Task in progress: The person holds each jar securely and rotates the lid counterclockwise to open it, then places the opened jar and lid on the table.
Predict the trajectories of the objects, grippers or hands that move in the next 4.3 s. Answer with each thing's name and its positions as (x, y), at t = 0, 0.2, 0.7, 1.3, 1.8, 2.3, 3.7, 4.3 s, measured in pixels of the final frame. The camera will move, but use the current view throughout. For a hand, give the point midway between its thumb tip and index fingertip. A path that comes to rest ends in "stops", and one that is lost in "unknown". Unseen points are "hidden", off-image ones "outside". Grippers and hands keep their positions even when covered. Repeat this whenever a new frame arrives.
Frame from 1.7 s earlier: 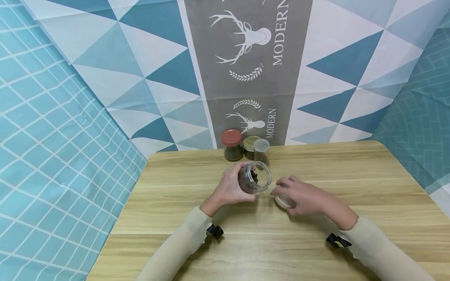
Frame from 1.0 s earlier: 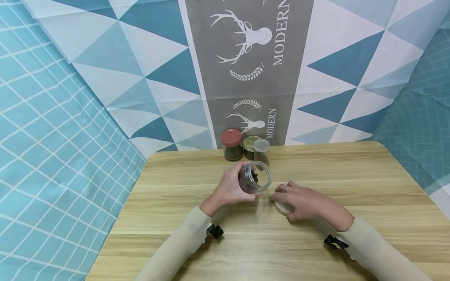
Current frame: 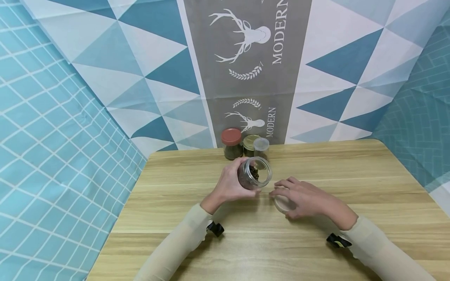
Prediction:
wide glass jar of peppercorns: (254, 173) (253, 173) (248, 170) (241, 167) (239, 167) (242, 172) (256, 191) (256, 193)
left hand: (251, 176) (251, 175) (251, 174) (244, 170) (242, 169) (246, 174) (258, 194) (258, 195)
right hand: (276, 208) (276, 207) (275, 207) (274, 207) (275, 204) (277, 200) stops

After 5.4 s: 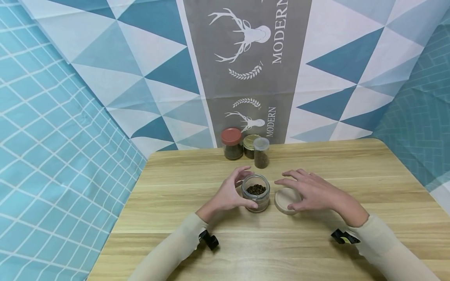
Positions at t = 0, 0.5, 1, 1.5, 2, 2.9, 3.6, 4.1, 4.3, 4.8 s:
left hand: (250, 186) (244, 183) (230, 178) (226, 178) (221, 176) (222, 176) stops
right hand: (279, 197) (279, 197) (278, 197) (277, 196) (278, 197) (277, 190) (274, 172) (270, 160) (267, 156) (261, 148)

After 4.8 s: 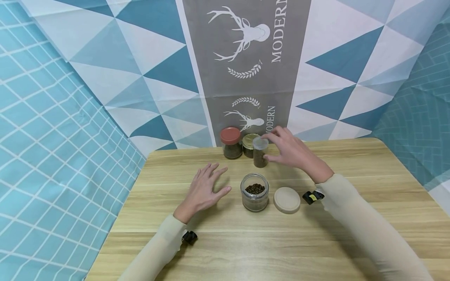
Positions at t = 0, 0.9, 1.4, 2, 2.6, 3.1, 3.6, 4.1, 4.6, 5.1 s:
right hand: (260, 147) (253, 139) (251, 144) (251, 148) (250, 146) (250, 147) (251, 146) (252, 141) (255, 142) (259, 144)

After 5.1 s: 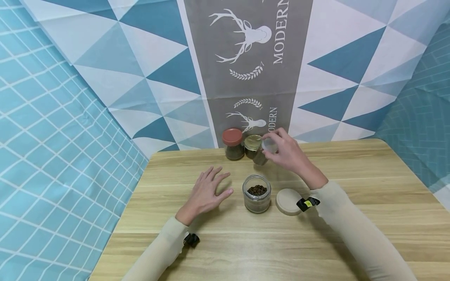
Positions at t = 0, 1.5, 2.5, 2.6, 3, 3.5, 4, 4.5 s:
slim clear spice bottle with translucent cap: (264, 151) (263, 160) (260, 163) (260, 163) (260, 163) (258, 163) (256, 163) (254, 163)
left hand: (227, 183) (227, 183) (231, 168) (231, 167) (237, 165) (249, 162) (256, 162) (254, 160)
right hand: (260, 145) (266, 158) (264, 162) (264, 162) (264, 162) (262, 161) (258, 163) (256, 163)

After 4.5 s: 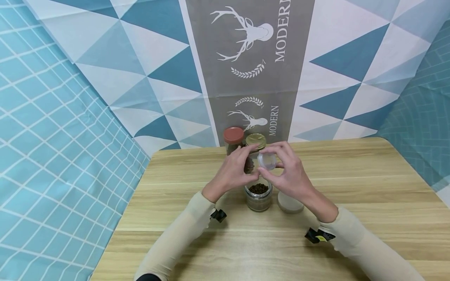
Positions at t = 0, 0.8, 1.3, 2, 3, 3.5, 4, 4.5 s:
left hand: (256, 159) (251, 166) (248, 166) (247, 168) stops
right hand: (257, 162) (255, 162) (255, 157) (252, 160) (252, 165) (253, 170) (256, 164) (257, 157)

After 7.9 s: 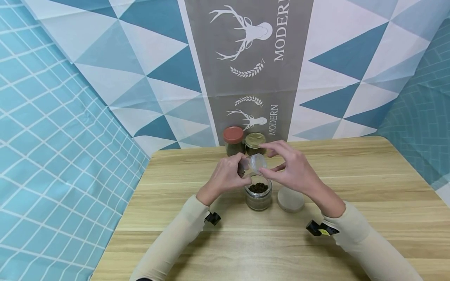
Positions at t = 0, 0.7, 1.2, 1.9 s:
right hand: (257, 160) (251, 164) (250, 166) (252, 170)

